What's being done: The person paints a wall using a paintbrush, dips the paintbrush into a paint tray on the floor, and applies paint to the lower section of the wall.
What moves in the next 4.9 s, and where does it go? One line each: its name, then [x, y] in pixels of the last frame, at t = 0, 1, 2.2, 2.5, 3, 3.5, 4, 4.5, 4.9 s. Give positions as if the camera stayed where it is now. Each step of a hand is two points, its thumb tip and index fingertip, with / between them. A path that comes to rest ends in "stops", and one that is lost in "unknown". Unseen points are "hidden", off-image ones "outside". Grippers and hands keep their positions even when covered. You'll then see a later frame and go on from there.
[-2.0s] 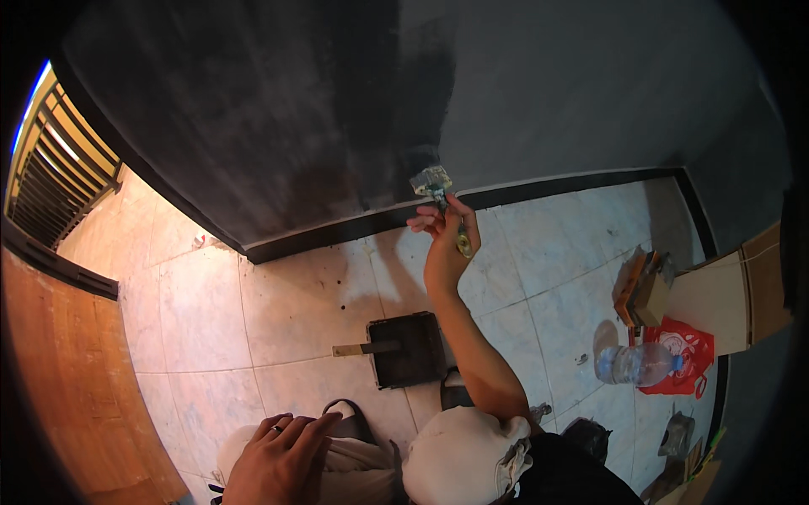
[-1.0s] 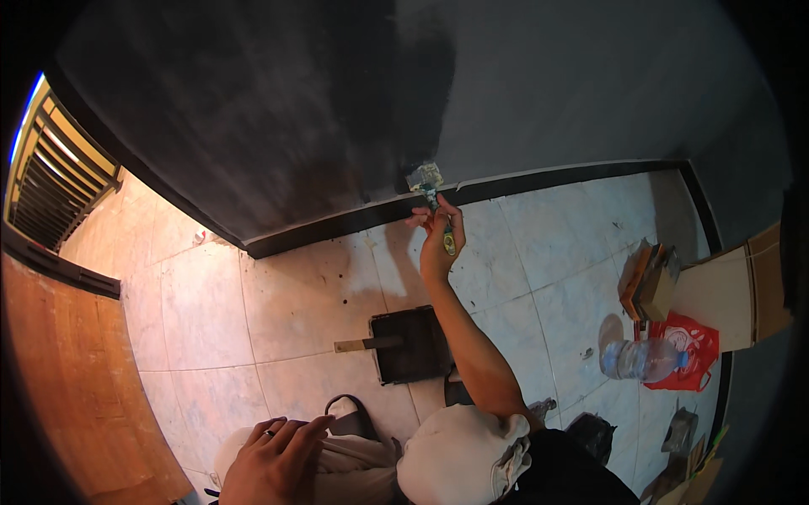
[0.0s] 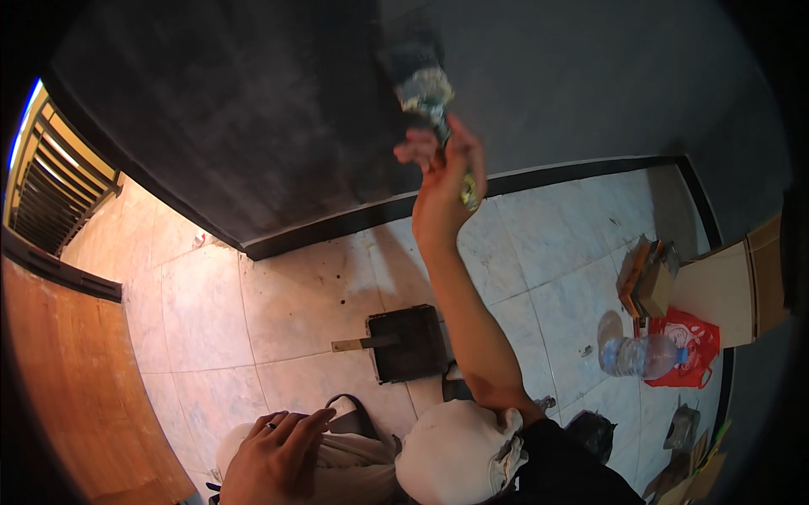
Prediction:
paintbrush with green and yellow handle: [436, 117] [446, 125] [425, 197] [441, 147] [501, 176] [453, 340] [442, 344] [465, 335] [473, 335]
left hand: [314, 438]/[330, 413] [316, 450]/[334, 421] [310, 451]/[332, 424] [315, 449]/[337, 422] [306, 446]/[325, 417] [287, 463]/[305, 427] [290, 457]/[303, 426] [293, 455]/[305, 422] [293, 453]/[307, 418]
right hand: [460, 137]/[445, 115] [472, 140]/[454, 123] [437, 201]/[429, 192] [459, 151]/[448, 142] [545, 208]/[522, 179] [462, 342]/[460, 336] [446, 344]/[447, 340] [479, 330]/[476, 330] [487, 330]/[485, 329]

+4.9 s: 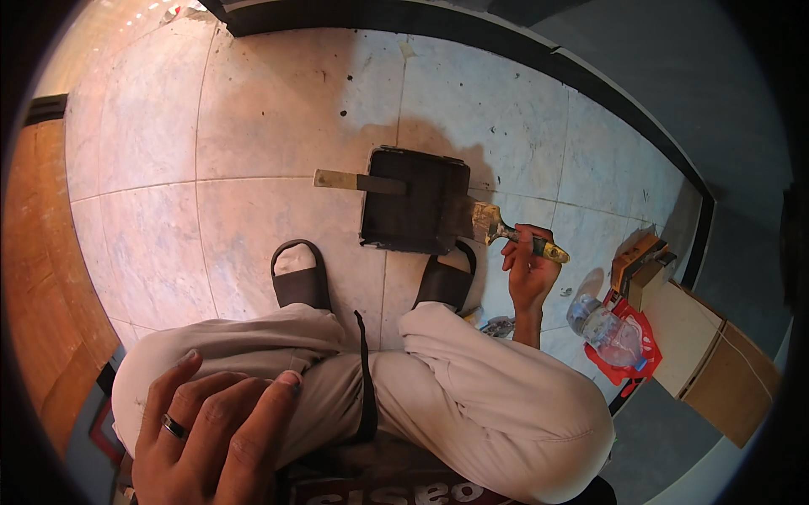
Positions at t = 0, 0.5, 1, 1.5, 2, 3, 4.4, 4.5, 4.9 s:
paintbrush with green and yellow handle: [501, 229] [509, 231] [511, 219] [493, 249] [504, 247] hidden hidden hidden hidden
left hand: [254, 431]/[286, 378] [249, 432]/[267, 381] [256, 436]/[288, 384] [257, 434]/[293, 380] [245, 426]/[281, 373] [326, 344]/[351, 292] [322, 357]/[361, 302] [321, 349]/[359, 294] [335, 355]/[365, 300]
right hand: [522, 233]/[516, 229] [526, 238]/[524, 234] [555, 208]/[536, 221] [535, 240]/[513, 255] [542, 236]/[524, 251] unknown

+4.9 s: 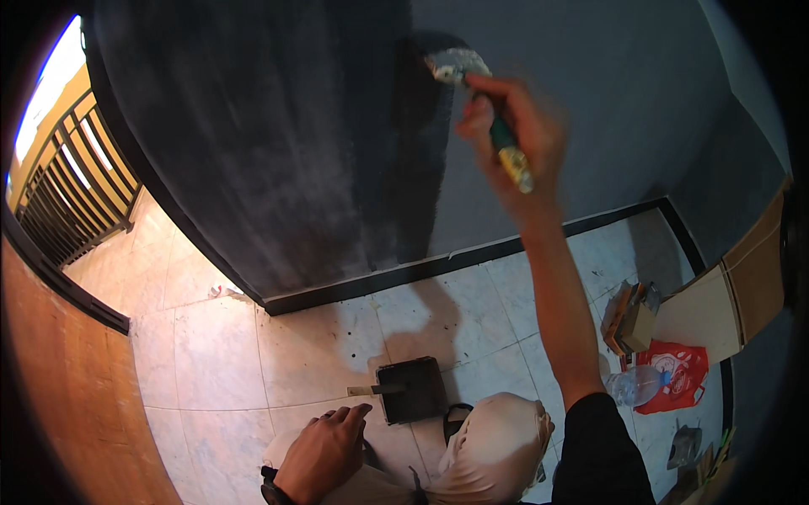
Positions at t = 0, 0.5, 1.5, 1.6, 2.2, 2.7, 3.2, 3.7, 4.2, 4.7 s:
paintbrush with green and yellow handle: [474, 88] [442, 222] [440, 209] [441, 209] [468, 123] [453, 121] [444, 171] [441, 177] [452, 115] [448, 176]
right hand: [464, 104]/[469, 94] [434, 225]/[435, 218] [443, 208]/[441, 210] [442, 208]/[440, 212] [476, 119]/[477, 120] [451, 120]/[453, 119] [443, 185]/[444, 177] [440, 175]/[442, 177] [449, 124]/[452, 118] [450, 173]/[451, 177]

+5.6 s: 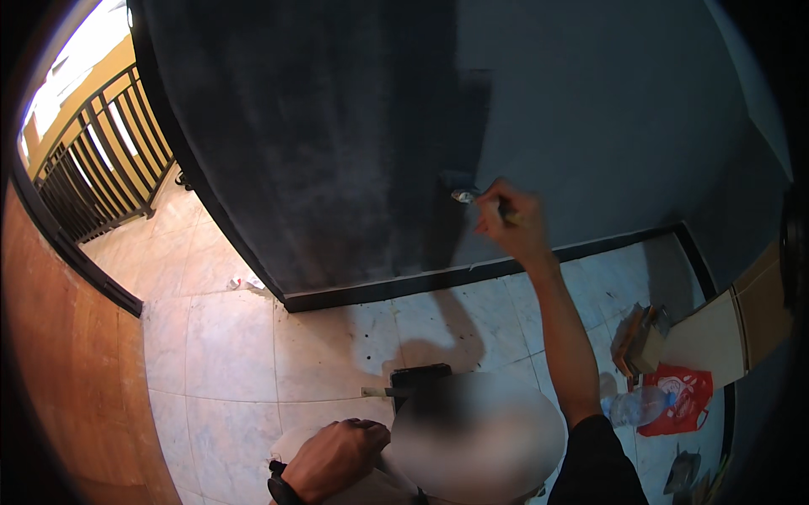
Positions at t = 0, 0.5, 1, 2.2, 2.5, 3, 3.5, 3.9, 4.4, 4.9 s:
paintbrush with green and yellow handle: [477, 198] [518, 97] [504, 207] [455, 400] [461, 394] [481, 383] [490, 379] [482, 400] [492, 396] [526, 325]
left hand: [382, 445]/[386, 437] [396, 438]/[375, 443] [402, 446]/[383, 446] [372, 487]/[364, 467] [373, 487]/[363, 465] [377, 487]/[363, 465] [377, 488]/[364, 467] [383, 489]/[362, 476] [374, 485]/[363, 465] [388, 455]/[380, 453]
right hand: [481, 200]/[483, 204] [514, 99]/[517, 96] [498, 220]/[503, 203] [455, 403]/[458, 399] [464, 396]/[465, 391] [488, 380]/[487, 380] [498, 377]/[500, 375] [499, 382]/[497, 397] [508, 375]/[508, 394] [546, 321]/[540, 330]

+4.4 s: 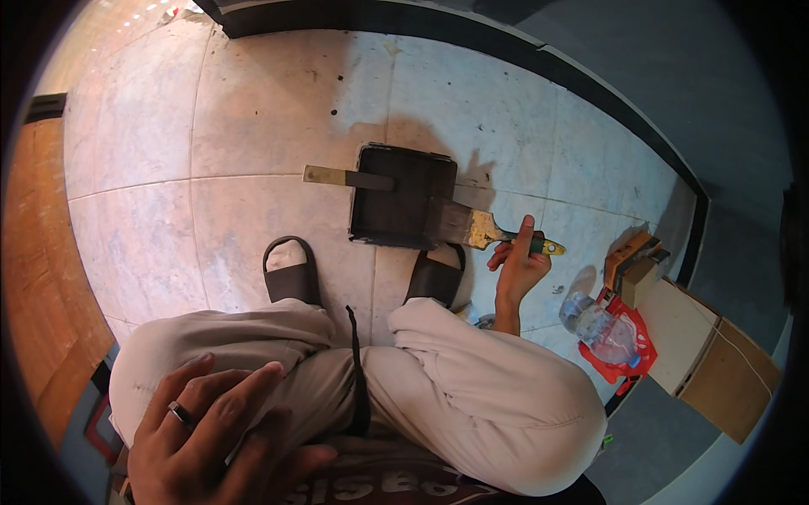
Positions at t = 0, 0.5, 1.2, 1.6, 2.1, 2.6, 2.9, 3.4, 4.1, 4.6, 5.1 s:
paintbrush with green and yellow handle: [496, 234] [615, 183] hidden hidden hidden hidden hidden hidden hidden [592, 20] hidden
left hand: [300, 450]/[277, 419] [331, 391]/[314, 376] [360, 361]/[310, 330] [356, 368]/[310, 333] [357, 354]/[313, 323] [348, 391]/[310, 362] [357, 365]/[317, 330] [356, 390]/[317, 353] [356, 372]/[319, 339] [332, 427]/[300, 396] [334, 410]/[304, 376]
right hand: [530, 218]/[515, 241] [643, 201]/[625, 204] unknown

